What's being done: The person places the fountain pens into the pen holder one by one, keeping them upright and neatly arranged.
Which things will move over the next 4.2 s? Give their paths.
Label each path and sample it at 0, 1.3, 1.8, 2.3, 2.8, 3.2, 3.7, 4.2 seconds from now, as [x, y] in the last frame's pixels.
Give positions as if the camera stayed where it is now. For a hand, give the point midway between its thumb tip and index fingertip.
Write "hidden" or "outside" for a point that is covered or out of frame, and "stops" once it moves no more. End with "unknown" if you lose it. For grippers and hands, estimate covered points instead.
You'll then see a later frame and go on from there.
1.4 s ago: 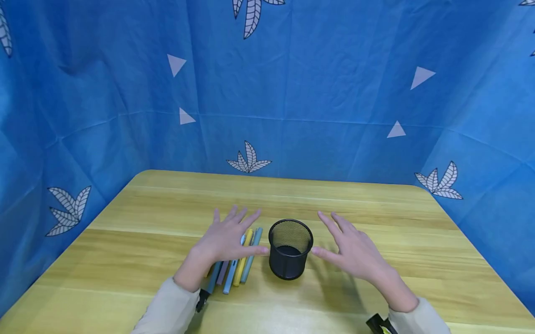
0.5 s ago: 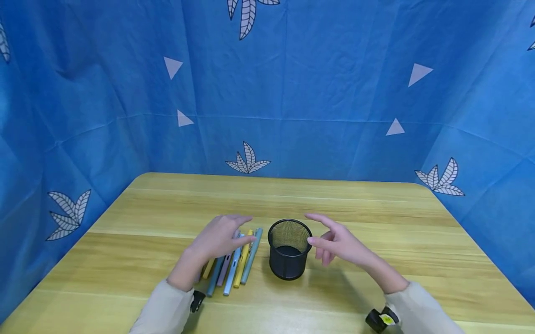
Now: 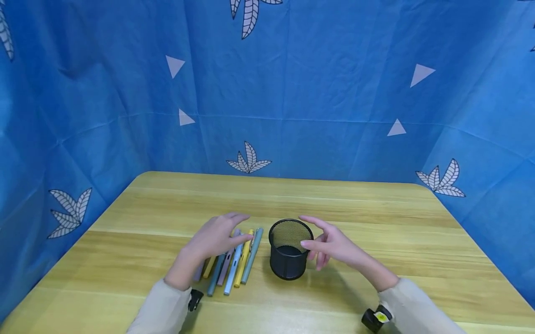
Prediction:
lilac fountain pen: [201, 265] [201, 265] [201, 265] [201, 265] [201, 265] [201, 265] [201, 265] [202, 252]
left hand: [253, 226] [237, 225] [227, 227] [219, 229] [213, 233] stops

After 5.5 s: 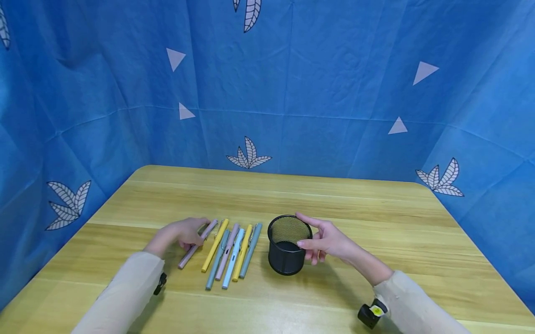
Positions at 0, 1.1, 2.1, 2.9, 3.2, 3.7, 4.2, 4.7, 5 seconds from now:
lilac fountain pen: [199, 243] [200, 234] [214, 222] [229, 210] [232, 204] [240, 198] [246, 195] [256, 191] [260, 190]
left hand: [210, 233] [206, 229] [225, 204] [241, 195] [242, 191] [250, 183] [257, 180] [266, 177] [270, 176]

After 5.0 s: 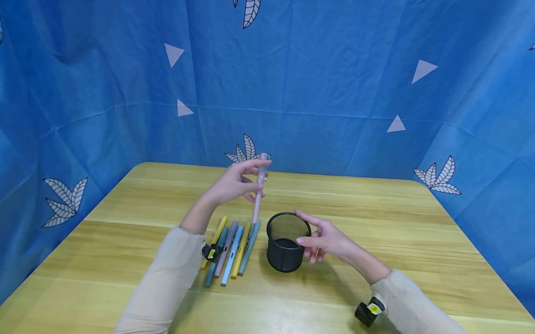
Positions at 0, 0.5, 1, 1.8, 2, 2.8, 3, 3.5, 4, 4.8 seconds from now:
lilac fountain pen: [260, 187] [266, 184] [270, 182] [282, 190] [284, 194] [290, 206] [291, 208] [292, 212] [295, 215] [296, 221]
left hand: [270, 174] [274, 169] [276, 165] [289, 175] [291, 179] [296, 192] [298, 194] [300, 198] [302, 201] [304, 206]

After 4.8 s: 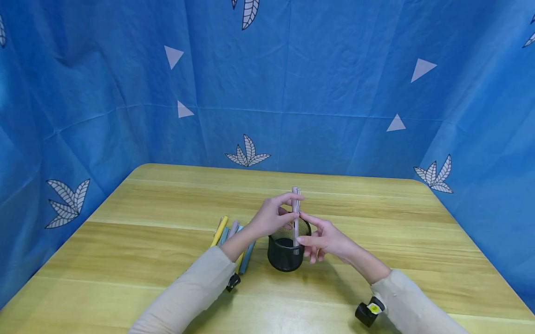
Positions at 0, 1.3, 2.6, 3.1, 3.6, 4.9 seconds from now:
lilac fountain pen: [296, 221] [294, 229] [289, 233] [286, 235] stops
left hand: [304, 205] [302, 208] [302, 211] [300, 211] [297, 209] [286, 207]

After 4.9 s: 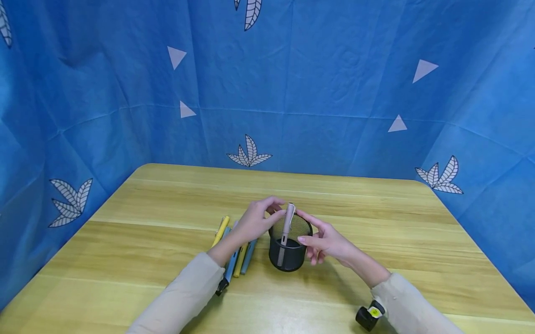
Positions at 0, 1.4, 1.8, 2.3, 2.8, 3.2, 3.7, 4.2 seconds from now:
left hand: [288, 207] [268, 206] [261, 201] [255, 202] [252, 206] [246, 210] [239, 214] [235, 218]

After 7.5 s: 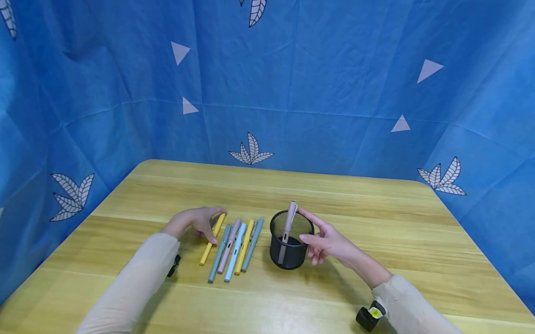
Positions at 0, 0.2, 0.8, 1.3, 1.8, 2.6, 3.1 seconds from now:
yellow fountain pen: [212, 238] [212, 239] [209, 239] [208, 237] [209, 235] [209, 232] [213, 228]
left hand: [226, 226] [225, 225] [223, 224] [222, 222] [222, 220] [225, 217] [228, 213]

